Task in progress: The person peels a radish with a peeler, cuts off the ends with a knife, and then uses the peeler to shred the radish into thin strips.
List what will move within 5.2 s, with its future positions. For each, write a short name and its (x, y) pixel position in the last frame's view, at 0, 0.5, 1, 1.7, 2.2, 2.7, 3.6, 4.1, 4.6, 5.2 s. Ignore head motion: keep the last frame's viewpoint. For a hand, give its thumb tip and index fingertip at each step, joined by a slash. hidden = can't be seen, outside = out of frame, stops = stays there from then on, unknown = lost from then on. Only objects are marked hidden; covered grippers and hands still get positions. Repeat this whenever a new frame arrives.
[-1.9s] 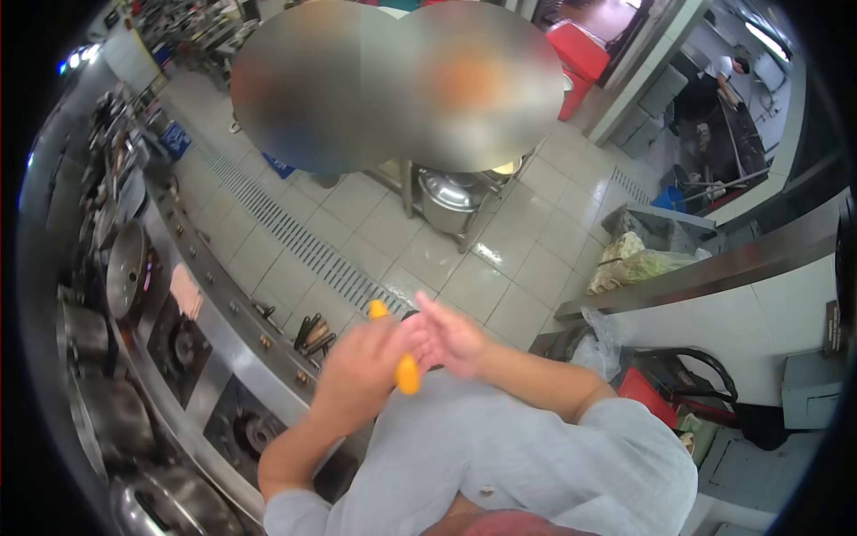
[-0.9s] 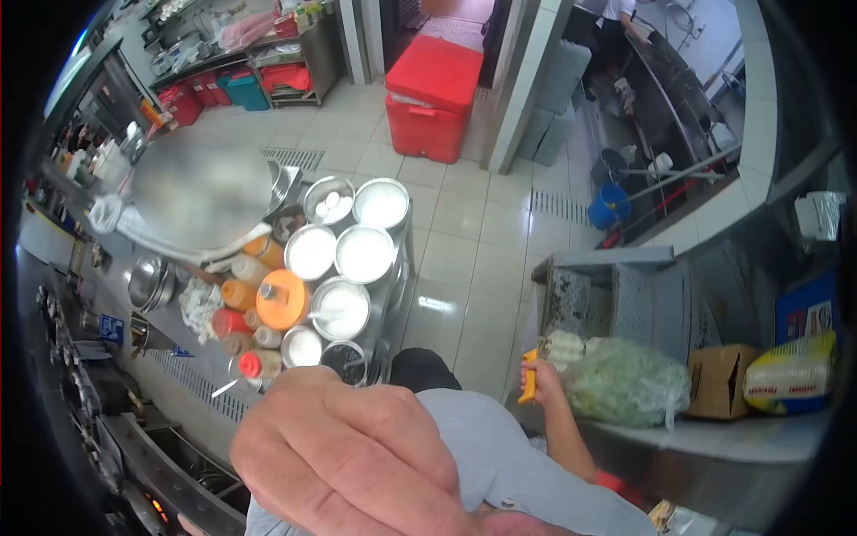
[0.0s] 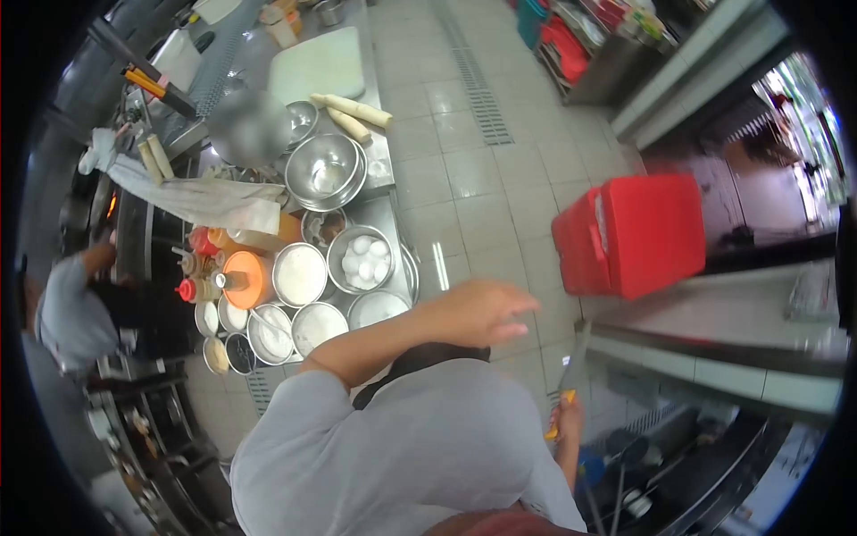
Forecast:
knife with orange handle: (570, 382) (593, 192) (510, 58) (371, 12) (329, 16) (324, 26) (304, 35) (284, 55) (304, 44) (304, 44)
large white radish: (356, 110) (356, 110) (346, 98) (336, 63) (328, 65) (328, 65) (325, 72) stops
small radish tip piece: hidden hidden hidden hidden hidden hidden (295, 68) (295, 68) (289, 75) (313, 51)
clear plastic bag: hidden hidden (247, 129) (247, 129) (247, 129) (247, 129) (245, 128) (239, 163) (243, 151) (249, 153)
left hand: (521, 333)/(536, 305) (424, 117)/(393, 104) (382, 102)/(346, 101) (356, 65)/(332, 65) (339, 60)/(323, 65) (336, 60)/(321, 66) (266, 93)/(254, 105) (262, 118)/(260, 136) (244, 137)/(236, 149) (247, 135)/(236, 144)
right hand: (562, 395)/(560, 400) (598, 206)/(596, 211) (525, 64)/(524, 70) (390, 9)/(375, 12) (351, 15)/(332, 18) (349, 21)/(330, 26) (330, 24)/(317, 31) (303, 54)/(292, 57) (295, 62)/(287, 66) (316, 41)/(308, 44)

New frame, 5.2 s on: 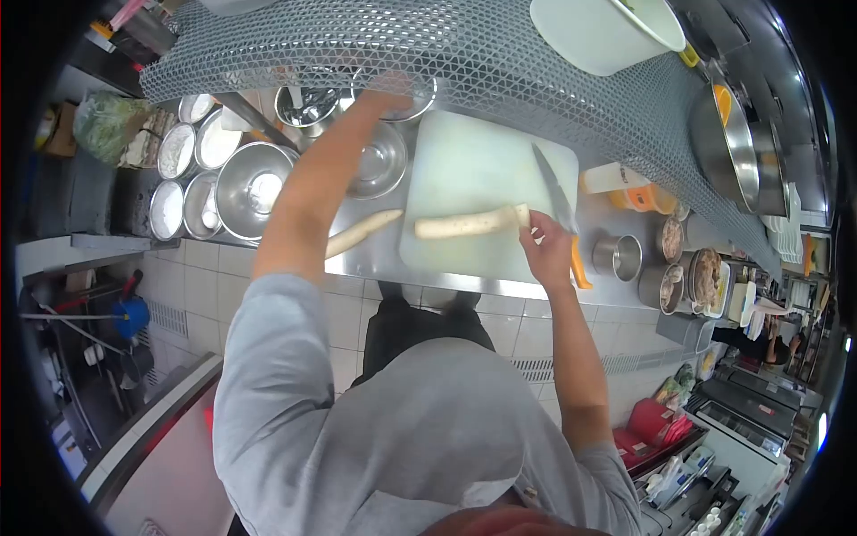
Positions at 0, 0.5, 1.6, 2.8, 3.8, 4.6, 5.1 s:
small radish tip piece: (522, 216) (455, 96) hidden hidden hidden hidden (388, 98)
clear plastic bag: (406, 88) (323, 102) (131, 291) (174, 54) hidden hidden hidden
left hand: (409, 87)/(406, 70) (282, 127)/(280, 100) (114, 326)/(97, 304) (169, 62)/(166, 63) (118, 156)/(131, 146) (346, 91)/(357, 74) (314, 82)/(316, 76)
right hand: (523, 229)/(526, 213) (448, 116)/(457, 100) (129, 303)/(122, 290) (133, 166)/(143, 166) (162, 338)/(162, 335) (276, 415)/(262, 413) (347, 416)/(344, 422)

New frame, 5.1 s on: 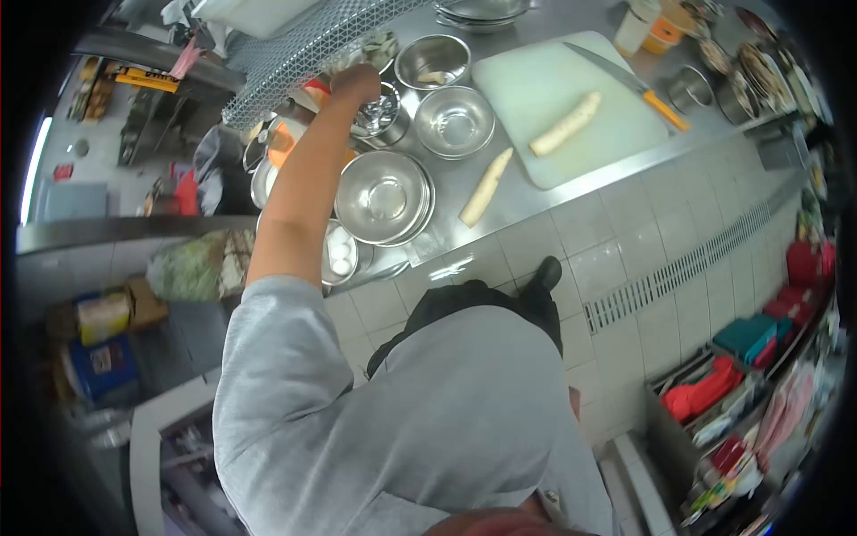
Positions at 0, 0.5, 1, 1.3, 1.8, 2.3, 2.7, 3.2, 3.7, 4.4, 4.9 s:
knife with orange handle: (632, 84) (632, 84) (632, 84) (632, 84) (632, 84) (632, 84) (629, 82) (647, 97) (613, 116) (591, 123) (609, 69)
large white radish: (566, 126) (566, 126) (566, 126) (566, 126) (566, 126) (572, 122) (564, 120) (592, 111) (555, 134) (555, 136) (543, 175)
white-handled peeler: hidden hidden hidden hidden (506, 48) (616, 86) (596, 87) stops
left hand: (368, 92)/(365, 89) (338, 127)/(336, 125) (352, 92)/(338, 87) (354, 88)/(338, 72) (536, 42)/(522, 33) (572, 138)/(561, 100) (574, 132)/(565, 109) (613, 120)/(592, 103) (577, 136)/(556, 125) (575, 137)/(555, 125) (545, 145)/(537, 142)
right hand: (554, 387)/(553, 394) (671, 261)/(667, 266) (663, 189)/(661, 192) (681, 154)/(678, 153) (633, 90)/(620, 108) (629, 99)/(627, 86) (660, 106)/(652, 84) (673, 118)/(667, 108) (655, 146)/(639, 114) (640, 152)/(617, 122) (645, 88)/(627, 67)

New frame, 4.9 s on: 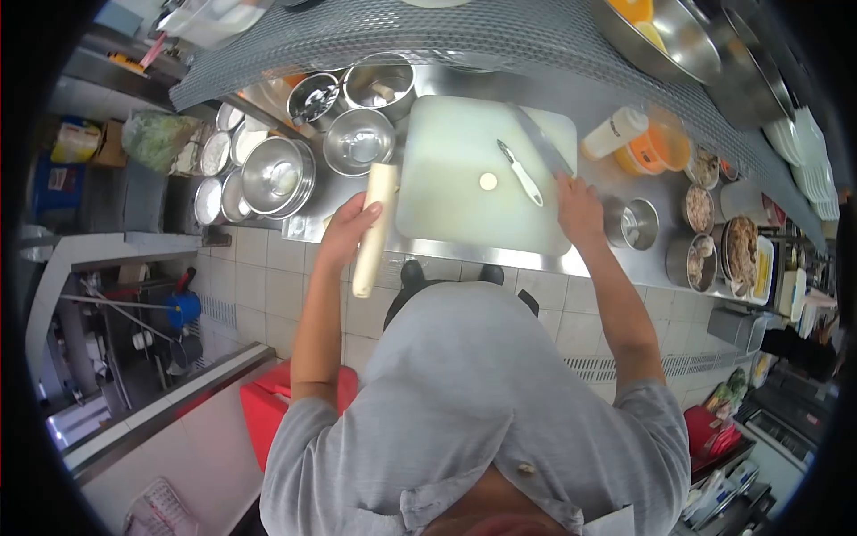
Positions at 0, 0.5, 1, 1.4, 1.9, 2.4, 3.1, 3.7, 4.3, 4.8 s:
large white radish: (374, 228) (325, 268) (233, 220) (256, 211) (273, 204) (273, 210) (170, 351) (175, 350) (291, 237) (260, 280)
small steel bowl: (359, 141) (359, 141) (359, 142) (371, 153) (442, 153) (443, 153) (443, 153) (443, 153) (443, 153) (438, 148)
steel mixing bowl: (274, 176) (274, 176) (274, 176) (274, 176) (274, 176) (301, 172) (248, 244) (301, 255) (673, 198) (663, 208)
left hand: (378, 205)/(385, 197) (317, 249)/(323, 240) (225, 196)/(237, 197) (255, 190)/(263, 193) (277, 185)/(276, 189) (270, 191)/(276, 193) (157, 346)/(158, 324) (156, 346)/(164, 314) (287, 225)/(301, 202) (246, 263)/(259, 249)
right hand: (568, 197)/(562, 168) (469, 180)/(473, 172) (381, 151)/(393, 147) (396, 160)/(405, 160) (469, 167)/(478, 167) (327, 202)/(327, 195) (284, 264)/(279, 259) (330, 232)/(331, 241) (671, 212)/(678, 212) (458, 158)/(461, 166)

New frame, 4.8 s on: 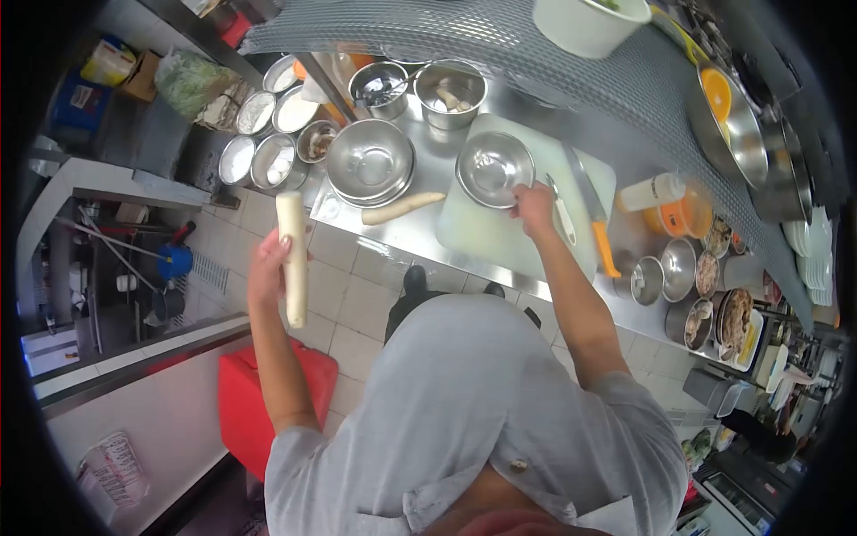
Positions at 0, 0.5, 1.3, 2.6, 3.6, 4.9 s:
large white radish: (293, 257) (289, 271) (405, 242) (511, 204) (508, 212) (518, 235)
white-handled peeler: (562, 210) (562, 210) (561, 205) (509, 261) (569, 236) (557, 201)
small steel bowl: (495, 169) (349, 157) stops
deep steel pot: (450, 91) (449, 89) (428, 137) stops
left hand: (286, 237)/(299, 225) (285, 254)/(299, 243) (421, 226)/(425, 226) (511, 171)/(527, 190) (514, 177)/(522, 193) (527, 199)/(543, 218)
right hand: (513, 184)/(512, 192) (417, 125)/(427, 118) (548, 216)/(565, 202) (531, 280)/(535, 264) (583, 252)/(588, 244) (568, 216)/(568, 215)

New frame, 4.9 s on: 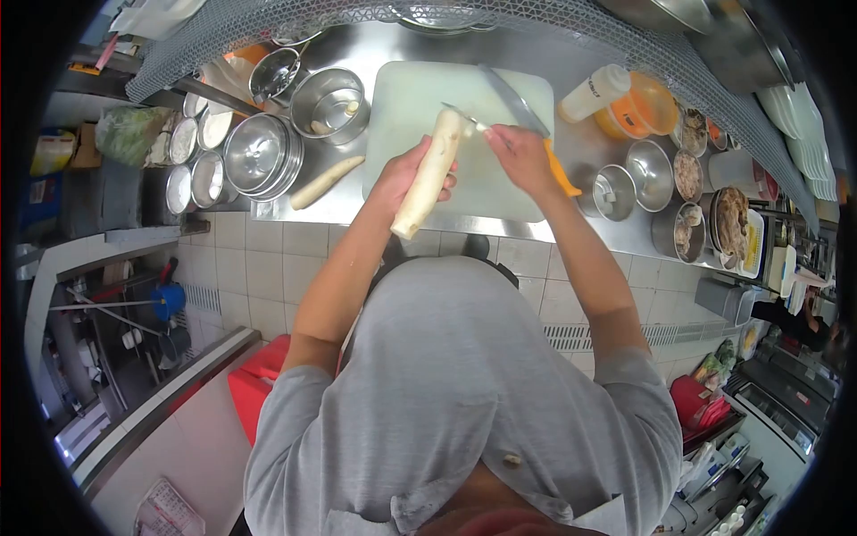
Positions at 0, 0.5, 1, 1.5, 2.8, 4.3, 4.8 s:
large white radish: (430, 174) (417, 153) (437, 176) (453, 167) (453, 180) (454, 151) (463, 166)
white-handled peeler: (482, 127) (523, 156) (514, 171) (516, 197) (520, 130) (481, 211) (514, 120)
left hand: (427, 133)/(455, 149) (405, 113)/(439, 123) (434, 129)/(464, 137) (445, 127)/(472, 136) (442, 138)/(470, 155) (443, 114)/(468, 131) (456, 124)/(485, 137)
right hand: (487, 139)/(490, 138) (525, 163)/(538, 164) (510, 180)/(521, 175) (521, 212)/(527, 201) (522, 141)/(529, 151) (489, 224)/(502, 213) (518, 126)/(528, 138)

